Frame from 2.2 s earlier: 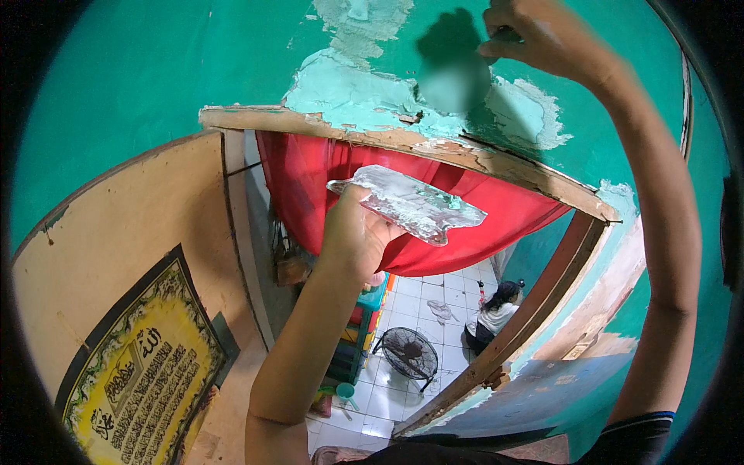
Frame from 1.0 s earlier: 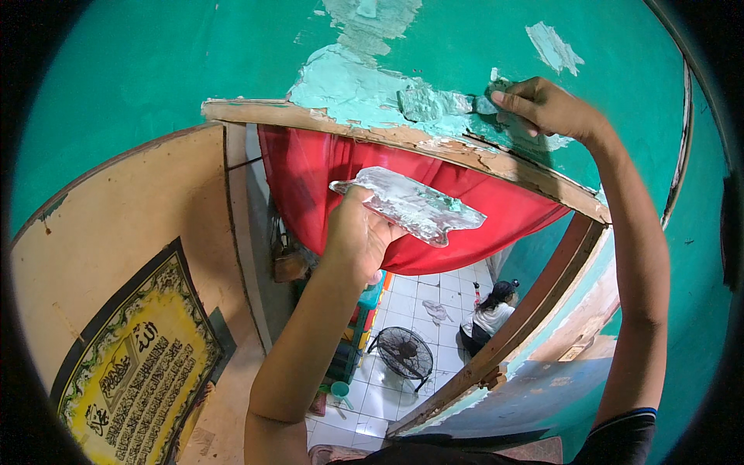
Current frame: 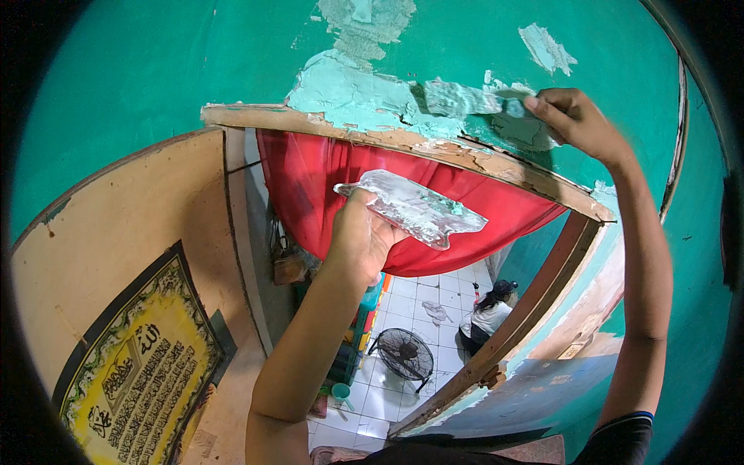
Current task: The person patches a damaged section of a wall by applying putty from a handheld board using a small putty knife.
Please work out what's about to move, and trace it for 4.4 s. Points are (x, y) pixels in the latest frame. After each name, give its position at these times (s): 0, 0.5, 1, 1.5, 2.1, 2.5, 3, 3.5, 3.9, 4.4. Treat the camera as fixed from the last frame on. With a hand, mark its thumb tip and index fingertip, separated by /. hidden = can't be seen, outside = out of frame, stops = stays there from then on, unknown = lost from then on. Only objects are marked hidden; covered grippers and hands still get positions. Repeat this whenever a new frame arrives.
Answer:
putty-smeared flat board: (413, 207) (407, 212) (404, 216) (405, 214) (403, 218) (403, 219) (402, 218) (405, 213) (407, 218) (412, 220)
small putty knife with teal handle: (482, 101) (429, 111) (443, 120) (480, 116) (433, 120) (431, 106) (434, 109) (459, 113) (457, 108) (466, 121)
left hand: (374, 189)/(395, 178) (367, 195)/(388, 184) (366, 198)/(387, 187) (367, 197)/(387, 187) (364, 203)/(384, 191) (363, 205)/(382, 194) (361, 202)/(381, 193) (364, 201)/(384, 189) (367, 203)/(385, 192) (373, 205)/(391, 194)
right hand: (527, 99)/(545, 127) (471, 127)/(485, 146) (484, 135)/(498, 149) (522, 125)/(535, 145) (487, 147)/(473, 116) (485, 144)/(463, 95) (489, 143)/(470, 94) (517, 142)/(498, 105) (516, 143)/(498, 104) (512, 160)/(500, 120)

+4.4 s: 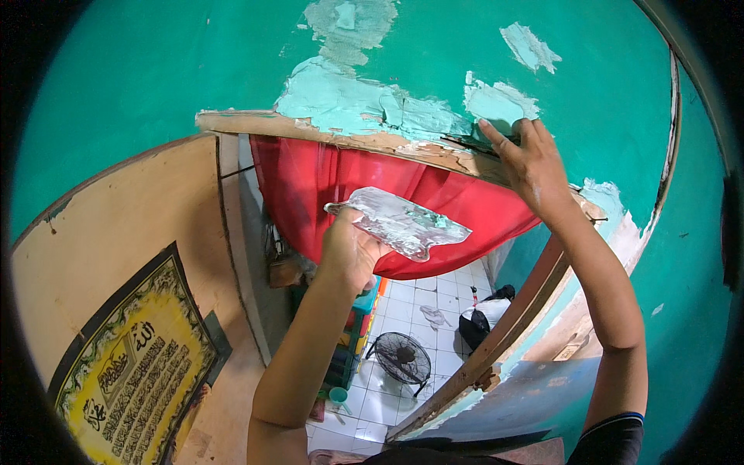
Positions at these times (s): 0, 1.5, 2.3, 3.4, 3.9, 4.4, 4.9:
putty-smeared flat board: (399, 222) (391, 230) (403, 235) (371, 377) (401, 430) (419, 451) (411, 462)
small putty knife with teal handle: (451, 124) (428, 123) (484, 139) (511, 445) outside (460, 464) (453, 464)
left hand: (360, 208)/(379, 198) (351, 218)/(369, 207) (364, 223)/(380, 212) (362, 376)/(356, 364) (401, 423)/(398, 418) (423, 440)/(419, 439) (416, 448)/(407, 449)
right hand: (498, 162)/(485, 122) (475, 156)/(458, 123) (531, 175)/(515, 143) (524, 455)/(518, 455) outside outside outside

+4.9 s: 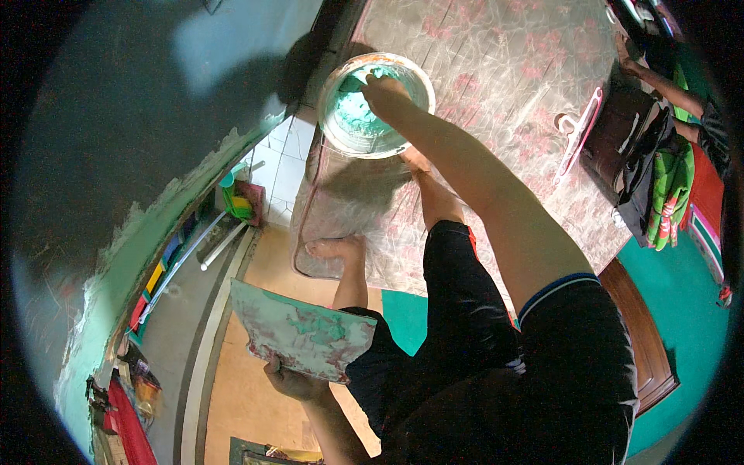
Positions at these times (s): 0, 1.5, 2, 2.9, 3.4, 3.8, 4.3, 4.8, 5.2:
putty-smeared flat board: (302, 331) (298, 295) (294, 296) (290, 303) (267, 335) (237, 413) outside hidden hidden
small putty knife with teal handle: (357, 85) (377, 101) (381, 99) (389, 101) (430, 124) (298, 452) hidden hidden hidden
left hand: (272, 360)/(274, 324) (260, 321)/(265, 287) (256, 321)/(263, 287) (253, 333)/(257, 294) (237, 371)/(233, 328) (239, 428)/(220, 409) outside unknown
right hand: (371, 97)/(370, 91) (381, 104)/(381, 106) (383, 99)/(384, 111) (401, 107)/(400, 109) (465, 137)/(456, 129) (467, 456)/outside unknown

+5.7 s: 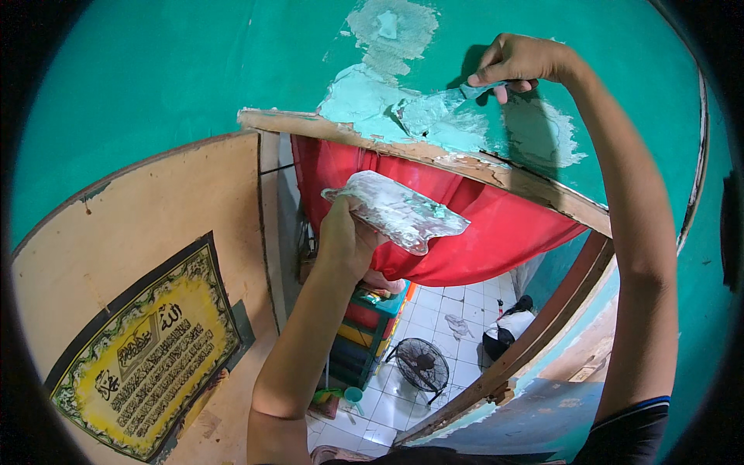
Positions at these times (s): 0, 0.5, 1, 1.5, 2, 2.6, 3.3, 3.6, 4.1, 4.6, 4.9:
putty-smeared flat board: (399, 210) (398, 206) (401, 204) (400, 211) (406, 214) (410, 225) (413, 231) (412, 237) (414, 243) stops
small putty knife with teal handle: (448, 100) (441, 100) (470, 99) (428, 99) (479, 109) (481, 129) (447, 122) (495, 141) (471, 139) (518, 157) (527, 152)
left hand: (357, 198)/(371, 186) (354, 191)/(368, 180) (358, 189)/(373, 176) (358, 195)/(377, 183) (362, 199)/(382, 188) (368, 210)/(385, 197) (368, 219)/(385, 205) (370, 223)/(387, 209) (371, 230)/(387, 216) (375, 231)/(393, 217) (373, 235)/(393, 222)
right hand: (472, 83)/(497, 92) (462, 78)/(494, 75) (496, 79)/(528, 76) (460, 84)/(490, 87) (515, 104)/(542, 110) (517, 131)/(540, 136) (476, 127)/(500, 136) (531, 152)/(548, 164) (503, 150)/(521, 159) (553, 171)/(567, 180) (565, 170)/(574, 181)

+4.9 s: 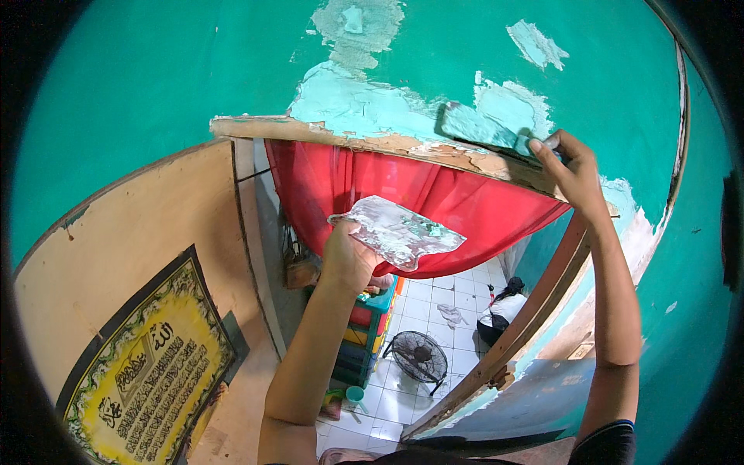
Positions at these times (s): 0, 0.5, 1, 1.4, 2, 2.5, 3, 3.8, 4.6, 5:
putty-smeared flat board: (398, 231) (395, 233) (399, 233) (398, 234) (398, 243) (392, 250) (389, 262) (382, 385) (425, 447) (427, 456)
small putty knife with teal handle: (495, 133) (422, 122) (468, 134) (483, 128) (503, 138) (423, 109) (496, 122) outside outside outside
left hand: (357, 221)/(376, 210) (353, 225)/(371, 212) (357, 222)/(376, 210) (355, 226)/(373, 213) (357, 233)/(377, 221) (351, 244)/(369, 230) (349, 256)/(359, 241) (373, 385)/(373, 369) (429, 433)/(420, 433) (432, 441)/(423, 441)
right hand: (532, 144)/(544, 155) (454, 129)/(474, 138) (504, 147)/(518, 154) (520, 142)/(532, 153) (537, 146)/(550, 156) (462, 116)/(480, 124) (529, 138)/(540, 149) outside outside outside

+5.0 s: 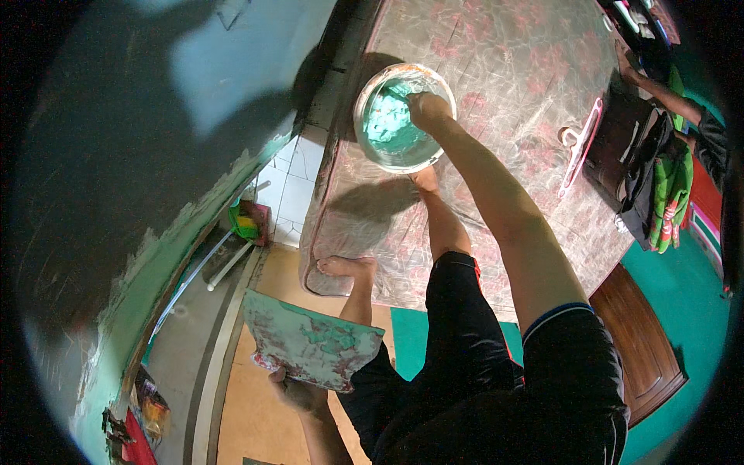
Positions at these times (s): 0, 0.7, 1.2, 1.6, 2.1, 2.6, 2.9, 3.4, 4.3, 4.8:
putty-smeared flat board: (312, 339) (318, 165) (327, 108) (326, 109) (328, 109) (324, 112) (325, 112) (325, 113) (322, 115) (322, 205)
small putty knife with teal handle: (403, 96) (407, 107) (398, 115) (391, 112) (376, 110) (400, 113) (394, 123) (388, 126) (415, 131) (487, 187)
left hand: (279, 369)/(278, 333) (295, 189)/(292, 163) (302, 135)/(309, 110) (301, 137)/(309, 112) (303, 131)/(308, 111) (301, 132)/(305, 113) (303, 137)/(305, 115) (299, 137)/(304, 113) (297, 139)/(298, 113) (284, 241)/(279, 210)
right hand: (411, 104)/(412, 103) (413, 116)/(410, 112) (409, 123)/(407, 119) (400, 120)/(399, 117) (389, 126)/(382, 116) (411, 128)/(410, 126) (404, 135)/(403, 130) (393, 145)/(392, 136) (431, 141)/(426, 129) (523, 206)/(513, 175)

